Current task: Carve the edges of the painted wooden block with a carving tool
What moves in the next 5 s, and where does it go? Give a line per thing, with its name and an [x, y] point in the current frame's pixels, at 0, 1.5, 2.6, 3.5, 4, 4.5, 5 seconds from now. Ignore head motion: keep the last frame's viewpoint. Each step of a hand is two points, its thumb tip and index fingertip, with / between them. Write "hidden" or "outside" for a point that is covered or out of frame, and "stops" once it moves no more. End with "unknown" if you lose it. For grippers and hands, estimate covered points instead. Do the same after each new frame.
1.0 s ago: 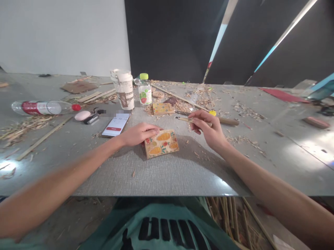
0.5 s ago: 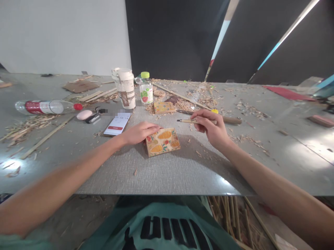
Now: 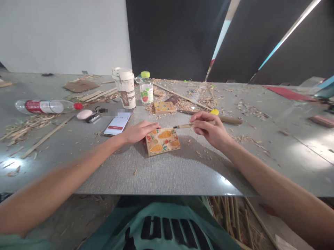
painted wooden block with carrot pattern: [163, 142] [156, 130] [157, 134] [157, 129] stops
wooden-handled carving tool: [191, 125] [184, 130] [176, 138] [171, 135] stops
left hand: [160, 124]/[164, 134] [158, 131]/[156, 120] [157, 131]/[156, 124] [158, 132]/[157, 128] stops
right hand: [193, 122]/[192, 123] [184, 133]/[185, 133] [179, 140]/[176, 137] [176, 139]/[164, 134] [175, 141]/[164, 135] stops

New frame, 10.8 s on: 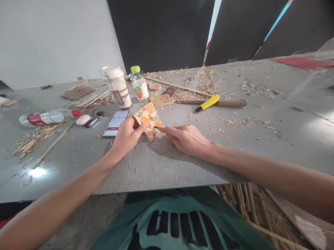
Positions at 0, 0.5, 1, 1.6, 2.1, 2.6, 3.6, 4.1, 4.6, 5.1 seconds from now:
painted wooden block with carrot pattern: [149, 121] [149, 122] [149, 122] [147, 121] [148, 122] [149, 121] [146, 120] [148, 123] [147, 128] [155, 127]
wooden-handled carving tool: [165, 130] [165, 129] [166, 131] [168, 133] [177, 119] [179, 116] [181, 129] [178, 125] [169, 131] [165, 133]
left hand: [149, 124]/[147, 124] [149, 124]/[148, 124] [149, 123]/[147, 124] [148, 122]/[146, 123] [146, 120]/[144, 122] [142, 120]/[141, 120] [140, 118]/[140, 119] [142, 119]/[142, 120] [146, 119]/[145, 126] [157, 141]/[156, 120]
right hand: [173, 135]/[162, 132] [171, 133]/[162, 130] [172, 134]/[163, 131] [176, 136]/[166, 134] [180, 122]/[176, 122] [180, 117]/[180, 123] [182, 129]/[182, 133] [180, 126]/[181, 130] [172, 133]/[170, 133] [168, 134]/[166, 134]

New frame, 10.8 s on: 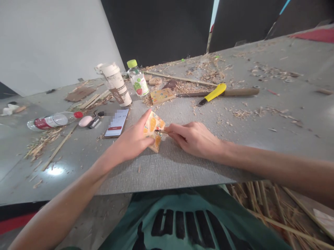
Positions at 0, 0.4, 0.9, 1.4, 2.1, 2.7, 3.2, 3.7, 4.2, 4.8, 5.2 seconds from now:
right hand: [171, 134]/[166, 134] [171, 132]/[166, 132] [171, 132]/[166, 133] [172, 133]/[167, 135] [171, 136]/[167, 138] [171, 134]/[166, 137] [170, 133]/[166, 137] [170, 135]/[166, 138] [171, 138]/[167, 141] [171, 136]/[166, 138] [172, 138]/[168, 140]

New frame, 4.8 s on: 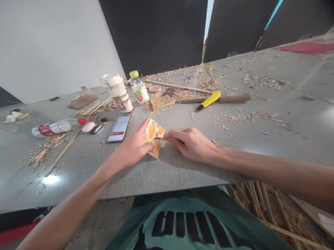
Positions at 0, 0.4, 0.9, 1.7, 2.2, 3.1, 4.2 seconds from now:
painted wooden block with carrot pattern: [153, 138] [155, 137] [152, 126] [163, 138] [164, 139] [164, 137] [161, 135]
wooden-handled carving tool: [166, 139] [168, 141] [185, 113] [190, 115] [189, 115] [186, 114] [178, 118]
left hand: [153, 144]/[149, 117] [154, 144]/[149, 116] [153, 136]/[138, 103] [167, 135]/[161, 122] [165, 140]/[158, 121] [164, 145]/[156, 117] [157, 141]/[152, 117]
right hand: [172, 139]/[166, 141] [173, 142]/[168, 143] [184, 112]/[187, 122] [172, 126]/[189, 125] [173, 124]/[188, 125] [173, 125]/[186, 125] [173, 126]/[178, 128]

